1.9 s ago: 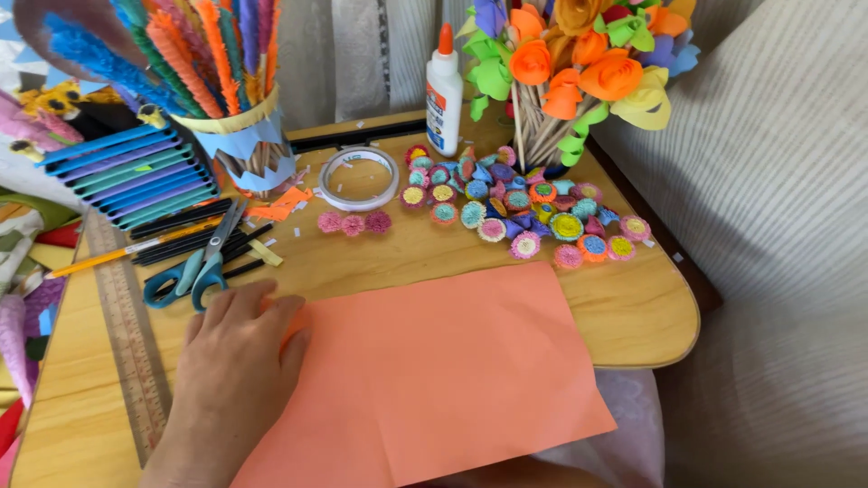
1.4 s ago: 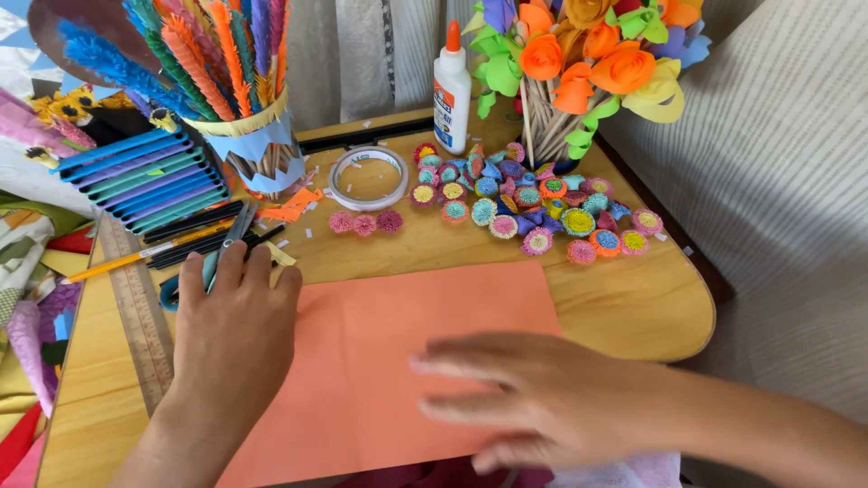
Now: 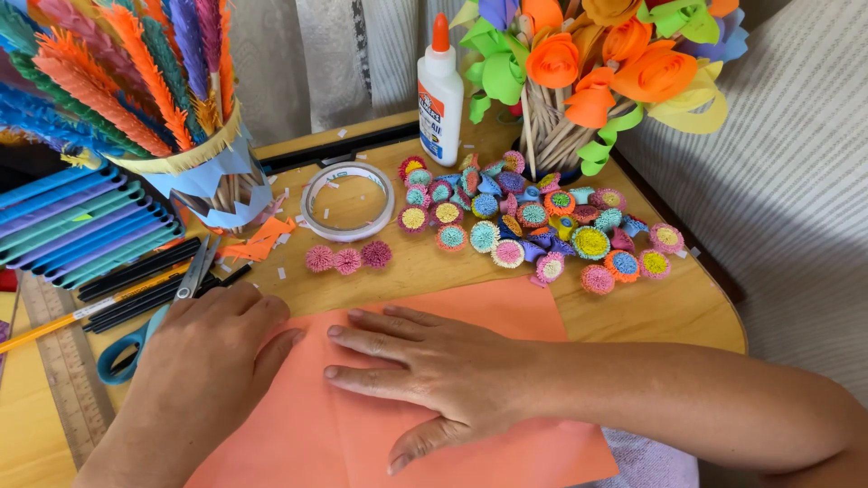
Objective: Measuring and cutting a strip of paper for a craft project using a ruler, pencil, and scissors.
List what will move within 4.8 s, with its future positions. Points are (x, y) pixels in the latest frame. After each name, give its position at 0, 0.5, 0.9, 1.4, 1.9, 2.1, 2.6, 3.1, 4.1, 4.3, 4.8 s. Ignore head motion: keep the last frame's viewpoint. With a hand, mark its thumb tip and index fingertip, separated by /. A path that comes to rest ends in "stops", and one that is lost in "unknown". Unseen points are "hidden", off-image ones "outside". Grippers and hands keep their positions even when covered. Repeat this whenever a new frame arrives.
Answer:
salmon-orange paper sheet: (387, 400) (382, 411) (384, 414) (381, 414) (372, 443) stops
clear plastic ruler: (68, 366) (68, 366) (68, 366) (68, 366) (68, 366) (68, 366) (68, 366) (68, 366) (68, 366) (77, 436) outside
left hand: (293, 331)/(271, 333) (299, 348)/(287, 326) (298, 346)/(277, 332) (283, 338)/(288, 335) (241, 340)/(237, 346) (251, 347)/(247, 344) (236, 349)/(239, 346) (80, 351)/(16, 359) (3, 306)/outside (49, 322)/(16, 355) outside
right hand: (398, 467)/(330, 373) (400, 464)/(340, 383) (396, 464)/(335, 382) (387, 458)/(333, 375) (385, 465)/(332, 379) (383, 463)/(329, 374) (466, 441)/(420, 348) (485, 440)/(437, 364) (514, 465)/(465, 391) stops

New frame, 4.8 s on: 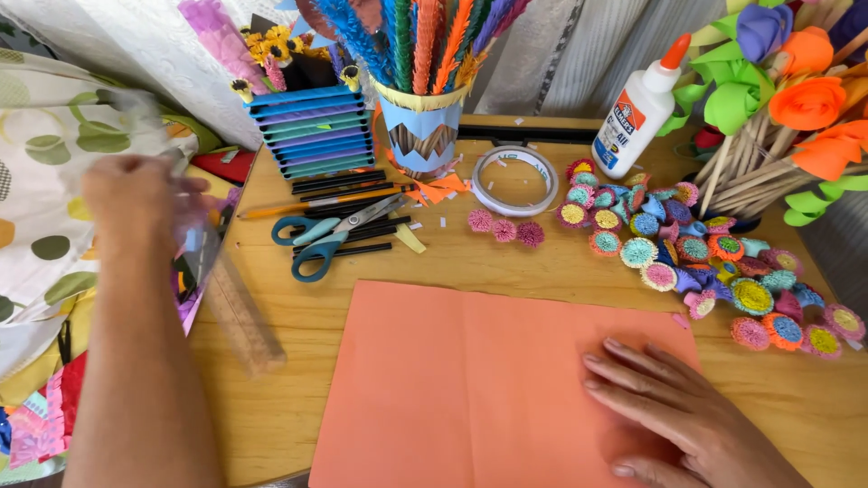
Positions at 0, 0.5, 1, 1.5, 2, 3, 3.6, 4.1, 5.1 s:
salmon-orange paper sheet: (513, 393) (513, 393) (513, 393) (513, 393) (491, 384) (483, 378) stops
clear plastic ruler: (203, 251) (231, 252) (455, 328) (495, 328) (504, 313) stops
yellow pencil: (320, 202) (320, 202) (320, 202) (320, 202) (320, 202) (320, 202) (320, 202) (324, 177) (332, 125)
teal-handled scissors: (330, 235) (330, 235) (330, 235) (330, 235) (330, 235) (352, 217) (322, 190) (302, 220) (302, 220)
left hand: (167, 168)/(175, 169) (249, 163)/(255, 182) (557, 356)/(574, 329) (488, 343)/(481, 333) (502, 317)/(501, 310) (361, 229)/(355, 215) (328, 197)/(323, 177) (402, 197)/(400, 194) (291, 86)/(276, 72)
right hand: (614, 467)/(591, 377) (610, 463)/(595, 396) (591, 443)/(591, 392) (609, 419)/(597, 398) (606, 418)/(597, 394) (608, 412)/(581, 367) stops

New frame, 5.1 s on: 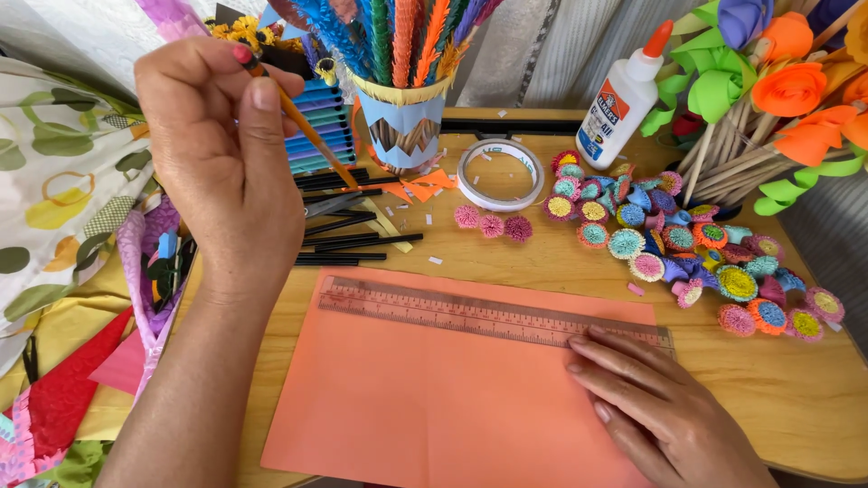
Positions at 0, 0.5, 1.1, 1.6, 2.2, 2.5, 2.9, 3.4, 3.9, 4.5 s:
yellow pencil: (301, 122) (283, 148) (221, 308) (155, 365) (289, 299) (295, 302) (308, 322) (306, 318) (302, 325) (302, 326)
left hand: (251, 79)/(232, 64) (295, 104)/(303, 161) (292, 285)/(298, 282) (227, 267)/(187, 244) (306, 312)/(313, 294) (314, 315)/(326, 307) (340, 333)/(333, 321) (342, 329)/(326, 311) stops
right hand: (598, 408)/(568, 366) (599, 411)/(568, 370) (597, 409)/(567, 368) (595, 406)/(568, 366) (591, 413)/(567, 372) (590, 413)/(567, 374) (596, 395)/(573, 366) (532, 401)/(520, 343) (559, 389)/(524, 350) (564, 382)/(528, 353)

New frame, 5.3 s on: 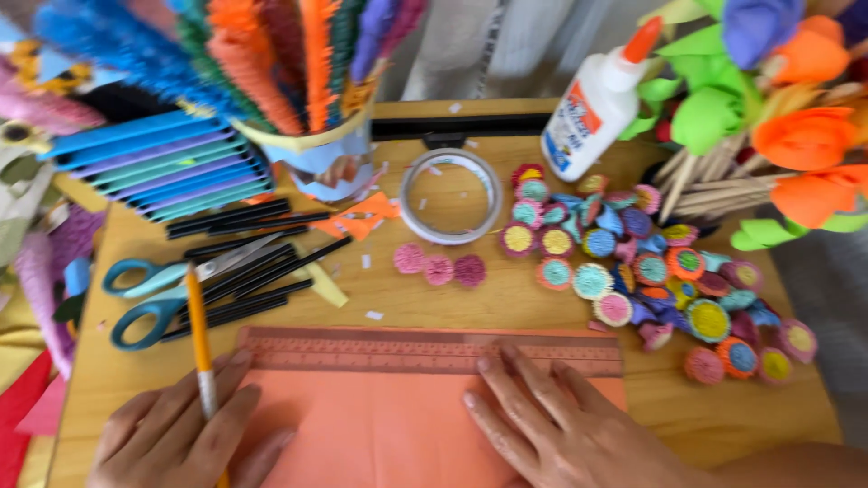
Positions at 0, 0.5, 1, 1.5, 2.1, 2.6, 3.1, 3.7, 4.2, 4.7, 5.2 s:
yellow pencil: (208, 386) (183, 374) (189, 373) (221, 398) (225, 415) (225, 411) (219, 395) (205, 374) (225, 388) (229, 403) (214, 374)
left hand: (278, 414)/(251, 389) (251, 468)/(237, 375) (257, 447)/(244, 377) (294, 421)/(258, 393) (293, 431)/(253, 413) (292, 428)/(253, 408) (292, 420)/(258, 393) (283, 424)/(249, 380) (302, 412)/(265, 386) (305, 423)/(255, 403) (290, 416)/(257, 378)

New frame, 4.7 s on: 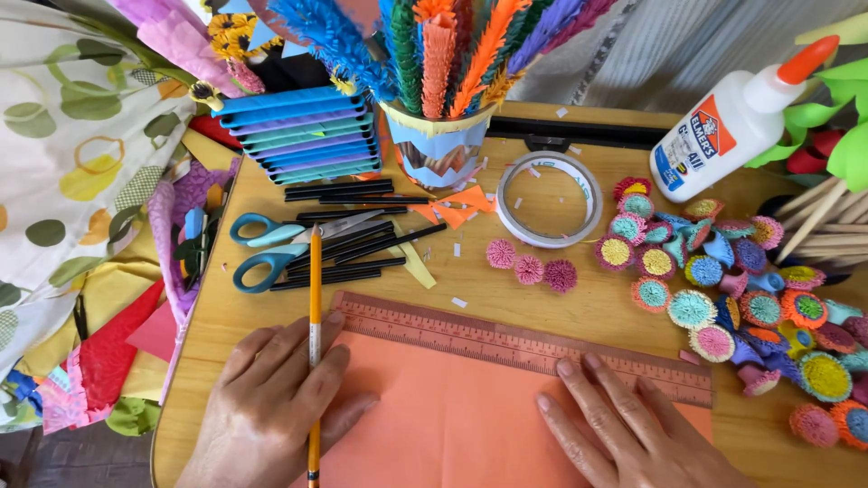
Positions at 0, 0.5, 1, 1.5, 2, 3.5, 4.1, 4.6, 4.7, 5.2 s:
yellow pencil: (315, 355) (301, 327) (293, 323) (310, 360) (309, 364) (607, 454) (621, 452) (654, 464) (653, 460) (630, 458)
left hand: (376, 388)/(336, 360) (358, 380)/(335, 339) (349, 389)/(328, 338) (357, 389)/(334, 355) (359, 391)/(330, 363) (658, 467)/(679, 450) (668, 461)/(691, 445) (704, 466)/(726, 461) (704, 462)/(724, 460) (675, 455)/(700, 458)
right hand: (593, 440)/(548, 396) (583, 444)/(545, 396) (575, 441)/(542, 394) (592, 381)/(535, 356) (586, 370)/(498, 334) (523, 339)/(469, 346) (531, 343)/(470, 343) (534, 337)/(469, 342) stops

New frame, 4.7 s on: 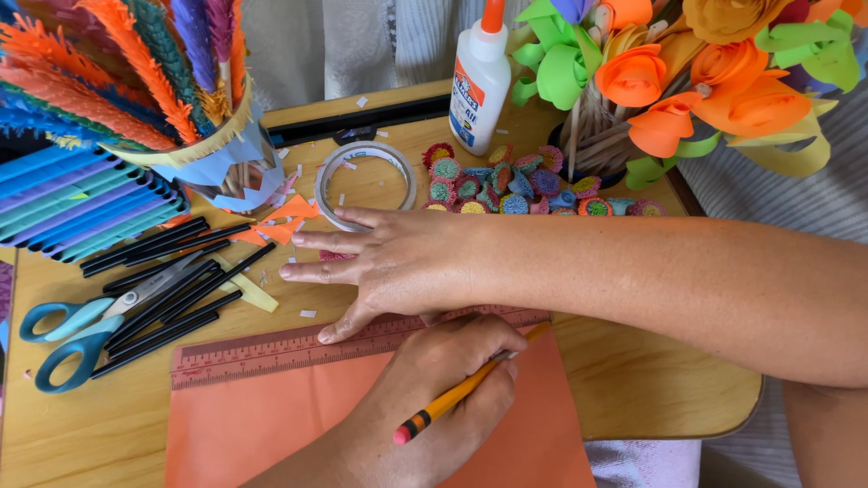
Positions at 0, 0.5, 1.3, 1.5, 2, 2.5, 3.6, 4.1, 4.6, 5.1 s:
salmon-orange paper sheet: (376, 427) (376, 427) (376, 427) (376, 427) (376, 427) (376, 427) (376, 427) (479, 371) (549, 333) (505, 386)
clear plastic ruler: (364, 339) (364, 339) (364, 339) (364, 339) (364, 339) (364, 339) (383, 343) (375, 398) (177, 465) (223, 475)
yellow pencil: (472, 381) (443, 389) (254, 407) (191, 416) (48, 428) outside (266, 345) (254, 408) outside (233, 349)
left hand: (506, 365)/(526, 357) (476, 370)/(497, 364) (301, 390)/(321, 403) (243, 396)/(250, 420) (103, 416)/(131, 436) (5, 431)/(32, 454) (329, 385)/(321, 339) (306, 428)/(306, 406) outside/(178, 396) (223, 378)/(237, 304)
right hand: (386, 315)/(325, 342) (388, 309)/(327, 343) (436, 317)/(344, 335) (447, 327)/(322, 341) (451, 321)/(311, 344) (454, 320)/(309, 346) unknown

